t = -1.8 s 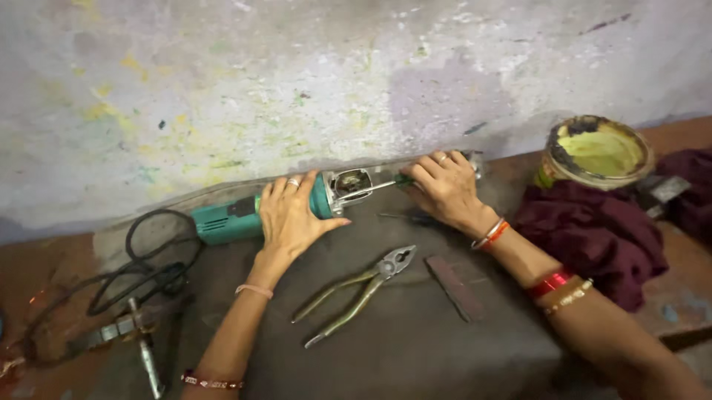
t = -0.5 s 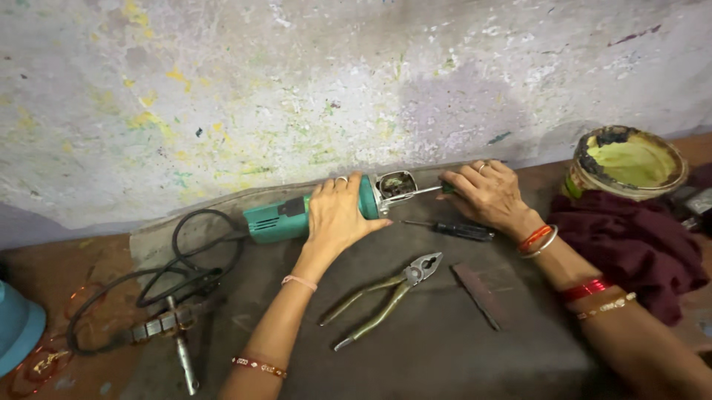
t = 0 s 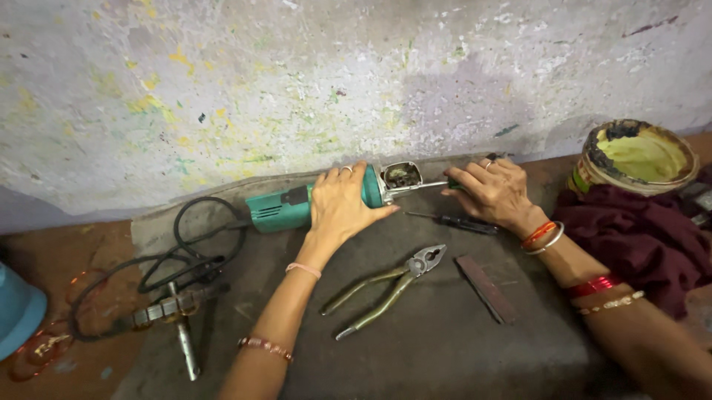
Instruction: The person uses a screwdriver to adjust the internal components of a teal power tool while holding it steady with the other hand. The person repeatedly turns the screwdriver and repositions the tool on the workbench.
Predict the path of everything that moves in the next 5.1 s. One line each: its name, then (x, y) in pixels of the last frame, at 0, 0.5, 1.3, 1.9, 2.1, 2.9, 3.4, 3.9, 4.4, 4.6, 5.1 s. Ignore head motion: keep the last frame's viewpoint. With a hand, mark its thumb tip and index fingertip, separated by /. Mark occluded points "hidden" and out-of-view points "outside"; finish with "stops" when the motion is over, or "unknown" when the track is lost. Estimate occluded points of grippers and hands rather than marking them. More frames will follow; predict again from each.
teal angle grinder: (332, 198) (333, 196) (331, 197) (338, 211) (332, 203) stops
green-handled screwdriver: (446, 183) (446, 182) (444, 184) (450, 195) (445, 187) (442, 180) (442, 181) (443, 187) (437, 196) (442, 181) (441, 186)
right hand: (447, 188)/(451, 171) (457, 190)/(451, 170) (454, 191)/(452, 174) (461, 200)/(459, 181) (461, 194)/(459, 174) (453, 183)/(451, 164) (454, 185)/(453, 166) (449, 196)/(448, 173) (439, 206)/(439, 184) (452, 188)/(449, 170) (465, 185)/(439, 174)

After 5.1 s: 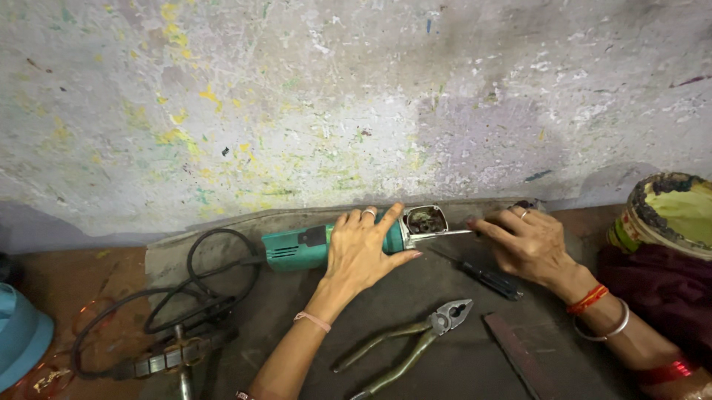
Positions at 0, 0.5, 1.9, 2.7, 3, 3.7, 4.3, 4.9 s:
right hand: (497, 231)/(469, 218) (491, 232)/(472, 222) (487, 237)/(468, 224) (485, 247)/(481, 220) (496, 229)/(493, 214) (489, 232)/(488, 211) (483, 243)/(497, 233) (496, 233)/(497, 221)

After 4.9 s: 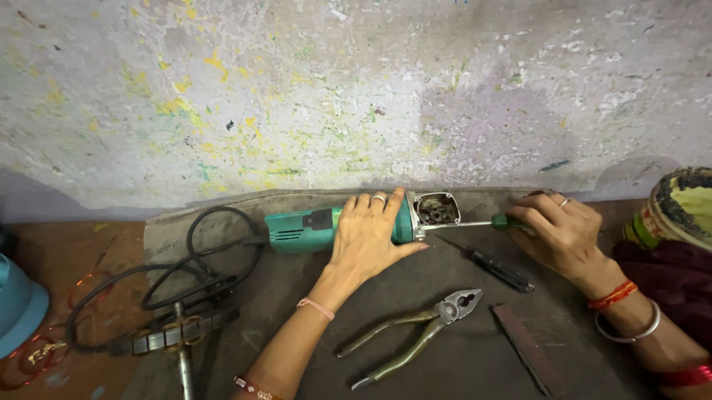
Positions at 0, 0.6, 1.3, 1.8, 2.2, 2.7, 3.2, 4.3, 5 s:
right hand: (510, 224)/(514, 212) (498, 225)/(510, 205) (496, 228)/(512, 213) (498, 231)/(512, 214) (497, 230)/(512, 215) (503, 228)/(512, 213) (502, 226)/(513, 213) (495, 230)/(512, 213) (495, 231)/(511, 215)

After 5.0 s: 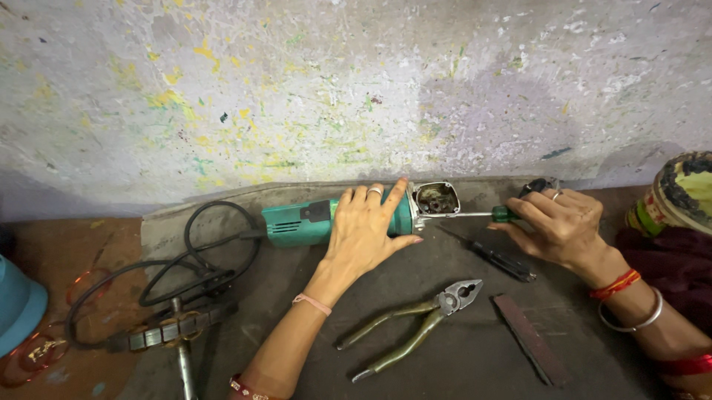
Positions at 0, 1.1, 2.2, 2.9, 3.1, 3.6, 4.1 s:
right hand: (496, 221)/(513, 205) (493, 227)/(507, 205) (498, 216)/(502, 198) (494, 217)/(503, 202) (496, 218)/(501, 201) stops

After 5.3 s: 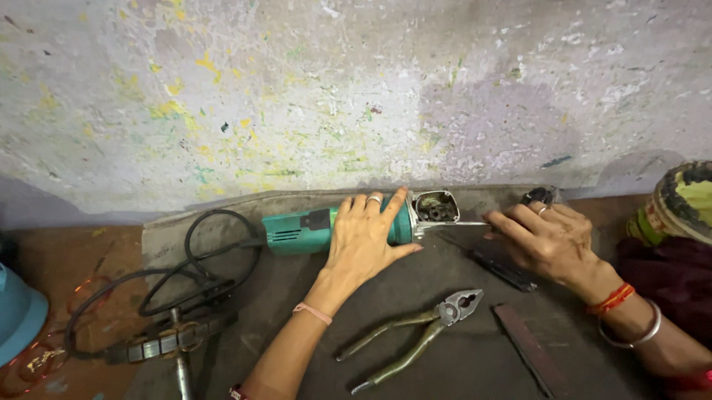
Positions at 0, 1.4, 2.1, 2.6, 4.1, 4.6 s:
left hand: (420, 250)/(402, 186) (420, 253)/(402, 187) (420, 252)/(401, 186) (406, 254)/(380, 191) stops
right hand: (494, 229)/(491, 214) (503, 233)/(482, 217) (506, 226)/(505, 212) (513, 215)/(509, 201) (503, 217)/(502, 197) (511, 222)/(504, 201)

